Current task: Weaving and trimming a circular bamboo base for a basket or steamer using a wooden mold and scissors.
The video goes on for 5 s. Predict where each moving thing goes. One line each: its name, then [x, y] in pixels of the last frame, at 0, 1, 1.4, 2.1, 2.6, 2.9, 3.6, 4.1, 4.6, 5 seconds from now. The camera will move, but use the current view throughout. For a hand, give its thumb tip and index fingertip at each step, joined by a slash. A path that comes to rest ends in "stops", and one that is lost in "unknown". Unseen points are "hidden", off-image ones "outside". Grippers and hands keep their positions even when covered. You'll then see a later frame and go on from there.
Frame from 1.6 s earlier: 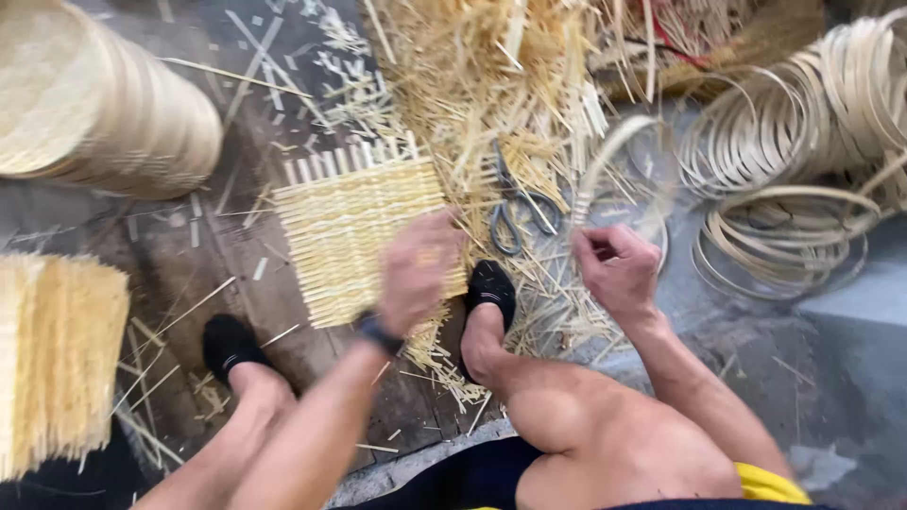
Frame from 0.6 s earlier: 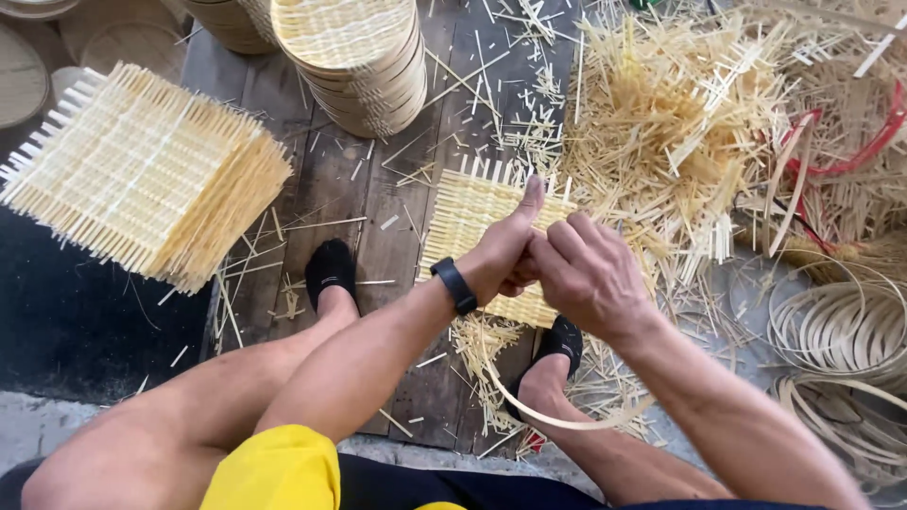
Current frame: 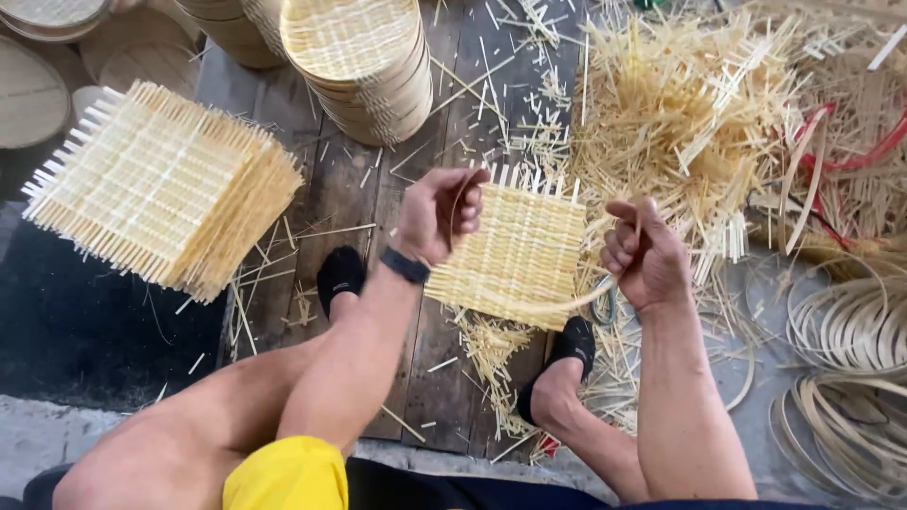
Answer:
woven bamboo mat: [510, 252] [510, 252] [510, 252] [510, 252] [510, 252] [510, 252] [522, 249] [500, 268] stops
bamboo hoop: [546, 241] [504, 226] [500, 260] [505, 256] [511, 256] [510, 262] [515, 253] [499, 269] stops
left hand: [458, 167]/[482, 179] [425, 190]/[437, 202] [446, 246]/[442, 237] [452, 239]/[444, 237] [459, 239]/[453, 238] [456, 243]/[449, 243] [488, 210]/[497, 211] [498, 207]/[494, 212] [458, 233]/[444, 223] [442, 235]/[447, 239]
right hand: [654, 200]/[612, 210] [573, 243]/[570, 221] [561, 267]/[566, 254] [563, 265]/[568, 260] [566, 271]/[574, 266] [563, 273]/[572, 269] [463, 322]/[475, 268] [524, 215]/[519, 230] [465, 223]/[479, 225] [504, 203]/[506, 198]

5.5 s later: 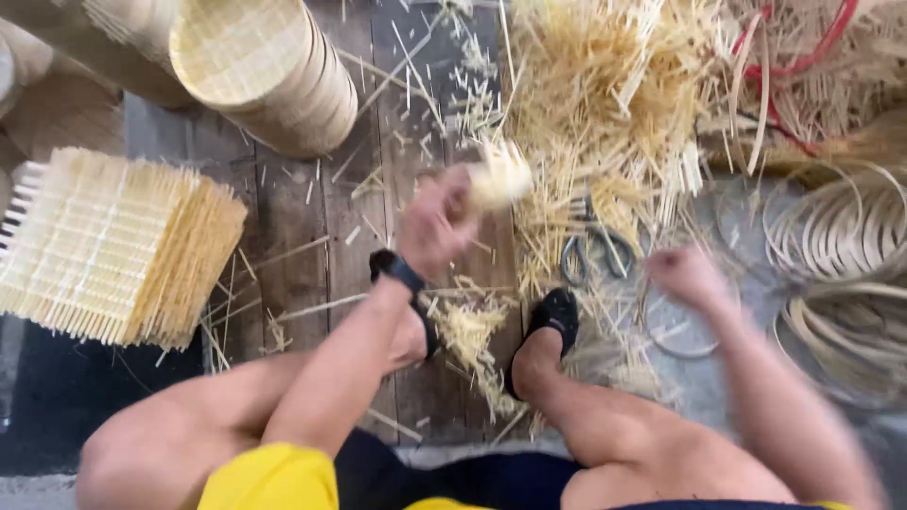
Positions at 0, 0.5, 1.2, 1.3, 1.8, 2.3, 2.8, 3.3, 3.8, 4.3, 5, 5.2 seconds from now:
woven bamboo mat: [489, 181] [451, 248] [452, 249] [451, 249] [457, 258] [458, 260] [462, 259] [460, 261] [456, 246] [460, 253] [454, 243] [457, 245]
bamboo hoop: [489, 181] [451, 251] [452, 252] [451, 252] [458, 260] [457, 263] [462, 262] [459, 264] [455, 249] stops
round wooden mold: [465, 193] [454, 248] [454, 251] [453, 252] [459, 259] [461, 263] [466, 261] [462, 265] [460, 250] [464, 257] [458, 247] [459, 251]
large scissors: [592, 238] [583, 252] [559, 230] [553, 226] [556, 259] [531, 244] [524, 244] [531, 238] [536, 231] [536, 232] [542, 237] [526, 224]
left hand: [476, 216]/[470, 183] [484, 274]/[432, 211] [467, 288]/[457, 233] [474, 290]/[454, 230] [477, 284]/[437, 218] [457, 303]/[464, 230] [480, 293]/[473, 226] [456, 300]/[487, 241] [488, 280]/[450, 217] [473, 290]/[450, 214] [492, 279]/[455, 219] [470, 287]/[461, 217]
right hand: [650, 266]/[651, 262] [573, 289]/[591, 276] [540, 260]/[549, 267] [532, 251]/[528, 256] [545, 284]/[565, 293] [520, 280]/[535, 297] [536, 266]/[562, 253] [543, 256]/[570, 252] [542, 255]/[569, 252] [545, 257]/[568, 246] [547, 257]/[566, 249] [538, 245]/[556, 235]

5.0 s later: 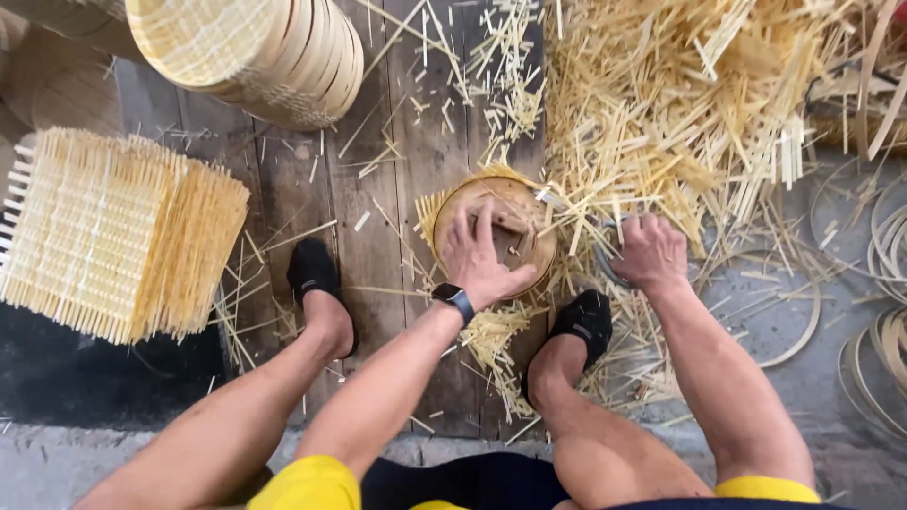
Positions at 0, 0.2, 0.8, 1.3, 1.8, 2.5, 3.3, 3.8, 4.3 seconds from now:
woven bamboo mat: [492, 235] [497, 235] [499, 233] [504, 239] [501, 241] [490, 251] [505, 263] [503, 256] [511, 242]
bamboo hoop: [493, 235] [497, 237] [499, 233] [504, 239] [501, 241] [490, 251] [505, 263] [503, 256] [511, 242]
round wooden mold: [497, 237] [500, 238] [502, 236] [505, 240] [502, 243] [491, 250] [501, 267] [504, 257] [511, 236]
large scissors: [599, 234] [580, 218] [609, 233] [600, 229] [580, 222] [601, 218] [651, 217] stops
left hand: [535, 274]/[496, 204] [510, 277]/[505, 201] [534, 283]/[523, 218] [520, 284]/[533, 221] [507, 277]/[537, 246] [512, 302]/[512, 292] [498, 195]/[487, 194] [449, 246]/[444, 243] [454, 254]/[465, 261]
right hand: [605, 245]/[629, 236] [596, 231]/[620, 220] [620, 241]/[638, 237] [619, 243]/[638, 233] [586, 241]/[626, 216] [616, 242]/[630, 246] [554, 245]/[558, 249] [616, 237]/[618, 240] [563, 269]/[557, 271]

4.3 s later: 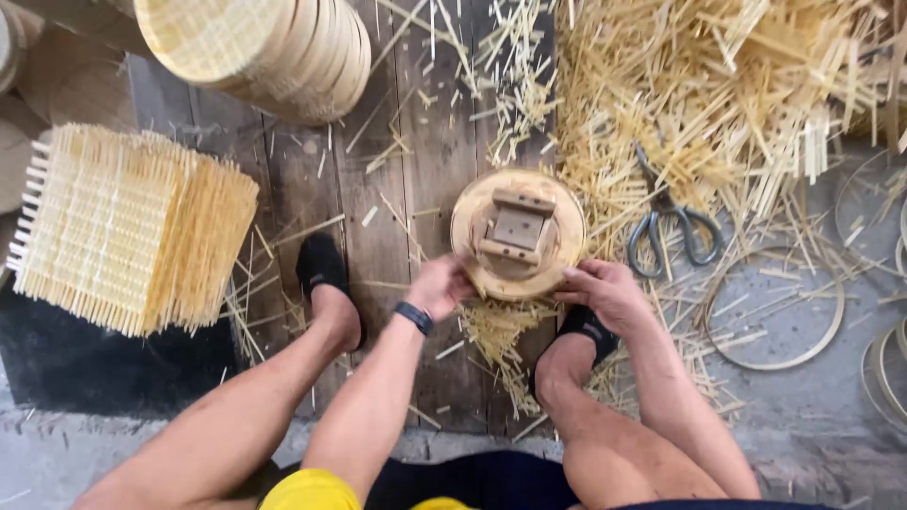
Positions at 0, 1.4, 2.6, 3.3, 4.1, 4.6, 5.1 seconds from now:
woven bamboo mat: [517, 237] [466, 222] outside outside outside outside outside
bamboo hoop: [517, 237] [466, 222] outside outside outside outside outside
round wooden mold: [517, 231] [611, 234] [589, 251] [505, 220] [497, 201] stops
woven bamboo mat: [99, 229] [99, 229] [99, 229] [99, 229] [99, 229] [99, 229] [132, 196]
stack of round bamboo trays: [258, 52] [258, 52] [258, 52] [258, 52] [258, 52] outside outside
left hand: [460, 249]/[471, 257] [408, 183]/[411, 223] [240, 66]/[249, 53] [385, 198]/[376, 178] [369, 135]/[282, 123] [347, 31]/[269, 25] [252, 207]/[156, 151]
right hand: [570, 264]/[564, 267] [642, 275]/[656, 207] [614, 282]/[634, 226] [545, 237]/[548, 226] [589, 309]/[586, 301] unknown

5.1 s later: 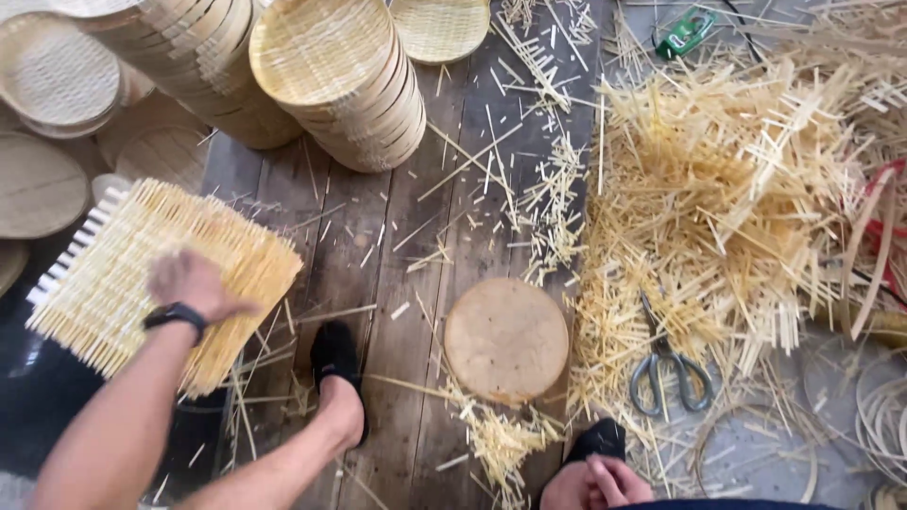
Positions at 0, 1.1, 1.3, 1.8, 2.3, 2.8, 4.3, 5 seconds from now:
woven bamboo mat: [142, 280] [164, 286] [168, 288] [193, 207] [524, 337] [510, 335] [546, 357] [546, 357]
bamboo hoop: [758, 460] [758, 460] [758, 460] [758, 460] [758, 460] [758, 460] outside [568, 354]
left hand: [259, 306]/[182, 240] [250, 359]/[200, 329] [248, 356]/[204, 325] [127, 313]/[141, 296] [478, 381]/[473, 356] [451, 344]/[441, 326] [564, 356]/[557, 429] [462, 305]/[485, 326]
right hand: [597, 465]/[593, 461] [592, 438]/[589, 450] [593, 437]/[590, 450] [591, 433]/[591, 446] [580, 365]/[581, 353] [589, 371]/[598, 364] [567, 437]/[581, 420] [710, 374]/[661, 366]

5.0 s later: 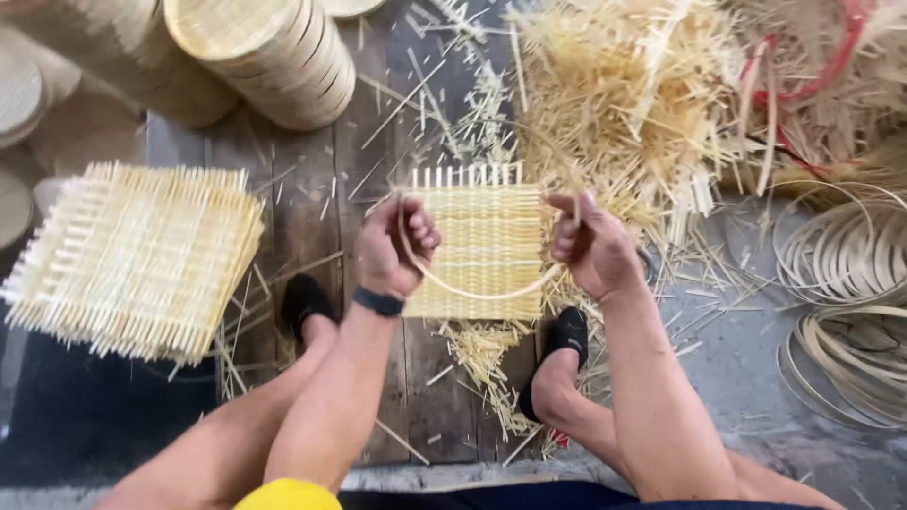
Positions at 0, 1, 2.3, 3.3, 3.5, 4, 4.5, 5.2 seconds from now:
round wooden mold: hidden hidden hidden hidden hidden [457, 226] [464, 256] [467, 258]
large scissors: [594, 251] [594, 251] [594, 251] [594, 251] [594, 251] [594, 251] [592, 271] [636, 251]
woven bamboo mat: [472, 246] [472, 246] [472, 246] [453, 252] [456, 254] [462, 231] [476, 240] [479, 241]
bamboo hoop: [489, 234] [454, 264] [465, 263] [464, 279] [462, 273] [455, 236] [459, 259] [463, 263]
left hand: [380, 187]/[404, 202] [394, 265]/[386, 258] [407, 258]/[399, 254] [444, 208]/[449, 213] [449, 212]/[443, 223] [463, 276]/[482, 256] [485, 286]/[471, 212] [491, 291]/[458, 222]
right hand: [586, 192]/[553, 204] [506, 254]/[512, 247] [517, 257]/[525, 250] [465, 209]/[466, 215] [476, 206]/[471, 211] [635, 291]/[637, 288] [592, 296]/[611, 279] [589, 256]/[584, 259]

